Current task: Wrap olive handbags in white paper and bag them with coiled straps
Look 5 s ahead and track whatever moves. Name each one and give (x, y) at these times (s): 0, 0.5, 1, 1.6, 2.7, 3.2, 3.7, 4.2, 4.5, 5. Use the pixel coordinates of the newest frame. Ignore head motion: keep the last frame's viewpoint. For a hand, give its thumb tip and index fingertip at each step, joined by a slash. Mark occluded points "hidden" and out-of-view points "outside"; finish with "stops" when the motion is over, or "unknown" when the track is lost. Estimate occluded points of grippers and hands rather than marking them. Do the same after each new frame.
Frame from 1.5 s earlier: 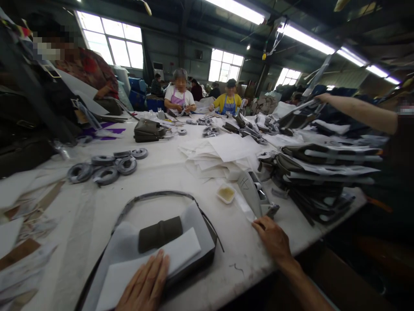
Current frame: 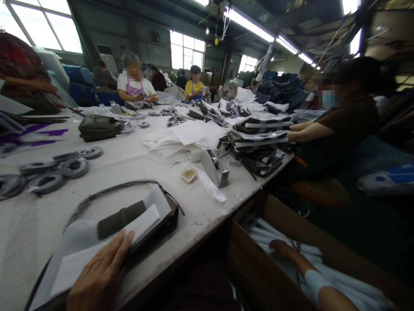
olive handbag with white padding: (116, 240) (120, 238) (121, 238) (117, 240) (117, 244) (111, 239) (107, 242) (107, 242) (106, 241) (101, 245)
white foam roll: hidden hidden hidden (150, 240) hidden hidden hidden (142, 235) (145, 233) (141, 234)
translucent white paper strip: (210, 186) (210, 186) (210, 186) (210, 186) (210, 186) (210, 186) (210, 186) (208, 187) (210, 186) (221, 189)
left hand: (119, 262)/(130, 237) (123, 261)/(130, 235) (115, 257)/(132, 231) (113, 260)/(134, 232) (123, 261)/(138, 234) (109, 264)/(130, 229) (107, 260)/(125, 235) (106, 260)/(119, 236) (105, 261)/(119, 236) (101, 261)/(116, 236)

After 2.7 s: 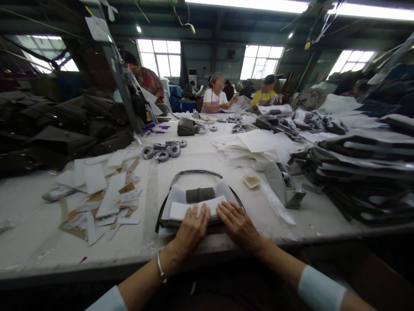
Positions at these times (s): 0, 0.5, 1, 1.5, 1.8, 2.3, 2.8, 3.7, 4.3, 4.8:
olive handbag with white padding: (199, 207) (198, 201) (197, 202) (195, 202) (195, 201) (193, 202) (194, 201) (193, 189) (193, 187) (188, 179)
white foam roll: hidden hidden hidden (216, 210) (217, 209) (216, 208) (212, 201) (203, 187) (203, 184) (193, 178)
translucent white paper strip: (277, 205) (277, 205) (277, 205) (273, 198) (275, 199) (294, 205) (231, 219) (204, 221) (233, 211) (227, 212)
left hand: (200, 221)/(210, 208) (195, 217)/(208, 201) (196, 214)/(205, 204) (194, 213)/(203, 202) (193, 214)/(202, 202) (192, 212)/(202, 201) (190, 207)/(196, 193) (186, 196)/(187, 182) (186, 196)/(187, 181) (183, 189)/(182, 175)
right hand: (224, 221)/(215, 210) (219, 207)/(212, 201) (218, 212)/(213, 205) (285, 213)/(285, 212) (286, 210)/(286, 212) (305, 208)/(306, 214) (215, 251)/(214, 250) (202, 199)/(202, 187) (231, 224)/(228, 223) (230, 222)/(227, 205)

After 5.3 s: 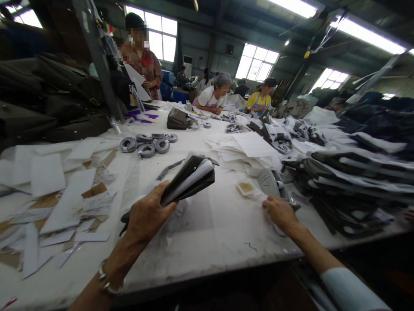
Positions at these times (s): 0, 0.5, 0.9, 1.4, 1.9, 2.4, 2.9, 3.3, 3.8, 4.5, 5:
olive handbag with white padding: (178, 187) (179, 185) (184, 201) (185, 208) (179, 209) stops
white foam roll: (186, 183) (185, 182) (197, 202) hidden hidden hidden hidden hidden hidden hidden hidden
translucent white paper strip: (267, 206) (176, 215) (205, 245) (216, 266) (214, 252) (202, 186) (197, 177) (195, 177) (201, 175) (205, 199) (203, 200)
left hand: (170, 199)/(169, 182) (170, 197)/(169, 179) (175, 210)/(185, 193) (187, 224)/(197, 211) (184, 225)/(193, 214) (186, 227)/(194, 215) (187, 226)/(193, 215) (186, 226)/(193, 215) (186, 225)/(193, 215) (200, 234)/(195, 218) (198, 208)/(198, 212)
right hand: (267, 206)/(263, 208) (148, 259)/(152, 247) (205, 236)/(202, 241) (209, 260)/(208, 264) (200, 207)/(199, 193) (199, 188)/(198, 189) (197, 185)/(197, 178) (197, 180)/(199, 178) (200, 181)/(202, 169) (213, 215)/(202, 217) (208, 210)/(204, 212)

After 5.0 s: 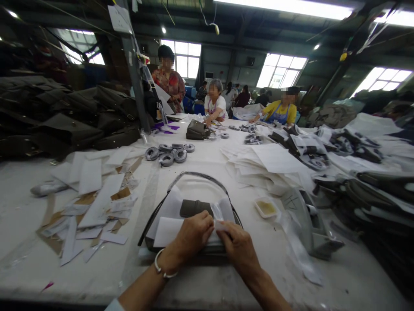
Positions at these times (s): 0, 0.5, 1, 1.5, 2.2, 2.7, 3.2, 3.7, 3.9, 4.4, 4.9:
translucent white paper strip: (217, 216) (225, 197) (217, 217) (220, 231) (221, 239) (221, 224) (225, 238) (227, 253) (226, 262) (224, 262) (225, 276)
left hand: (211, 224)/(211, 228) (214, 228)/(214, 228) (216, 229)/(217, 224) (217, 232)/(222, 232) (217, 236)/(224, 236) (218, 243)/(223, 245) (222, 254)/(226, 255) (224, 257)/(223, 258) (222, 258)/(227, 258) (221, 261)/(229, 255) (221, 256)/(229, 252)
right hand: (222, 228)/(217, 229) (240, 181)/(241, 186) (224, 232)/(214, 230) (215, 207)/(210, 203) (220, 214)/(211, 206) (225, 243)/(222, 238) (257, 227)/(258, 210) (239, 301)/(226, 286) (233, 299)/(227, 297) (230, 279)/(227, 289) (240, 306)/outside

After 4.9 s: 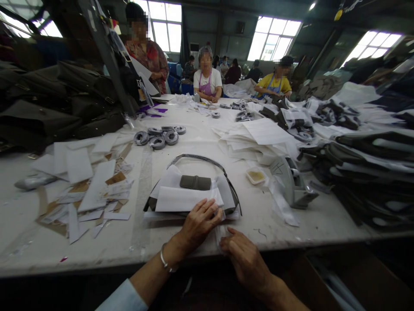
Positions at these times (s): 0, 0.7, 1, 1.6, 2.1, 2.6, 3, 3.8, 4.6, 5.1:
translucent white paper strip: (220, 231) (217, 198) (217, 201) (215, 198) (217, 191) (216, 199) (216, 197) (218, 200) (219, 209) (219, 221)
left hand: (216, 218)/(223, 214) (219, 217)/(221, 212) (215, 208)/(217, 213) (214, 213)/(216, 205) (213, 217)/(216, 197) (215, 213)/(219, 211) (217, 216)/(220, 214) (217, 214)/(222, 214) (213, 217)/(220, 208) (215, 217)/(224, 215)
right hand: (233, 249)/(223, 255) (221, 204)/(219, 209) (219, 200)/(218, 203) (218, 198)/(218, 202) (218, 198)/(216, 203) (279, 90)/(301, 64) (224, 203)/(216, 191) (218, 213)/(216, 195) (226, 222)/(219, 224) (227, 239)/(221, 245)

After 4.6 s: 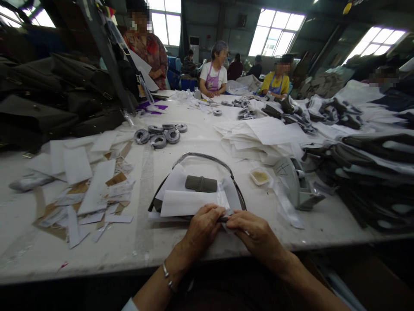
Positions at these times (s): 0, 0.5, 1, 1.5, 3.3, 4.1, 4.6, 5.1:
translucent white paper strip: (224, 213) (225, 225) (221, 204) (222, 197) (226, 197) (222, 198) (224, 209) (225, 205)
piece of clear tape: hidden hidden hidden hidden (323, 191) (254, 205) (218, 201) (221, 200)
left hand: (218, 219)/(226, 210) (221, 220)/(230, 218) (218, 222)/(224, 208) (223, 224)/(231, 213) stops
right hand: (233, 226)/(226, 229) (234, 244)/(228, 250) (221, 202)/(221, 205) (222, 202)/(223, 204) (327, 184)/(325, 192) (258, 206)/(261, 211) (224, 202)/(222, 204) (219, 199)/(217, 194)

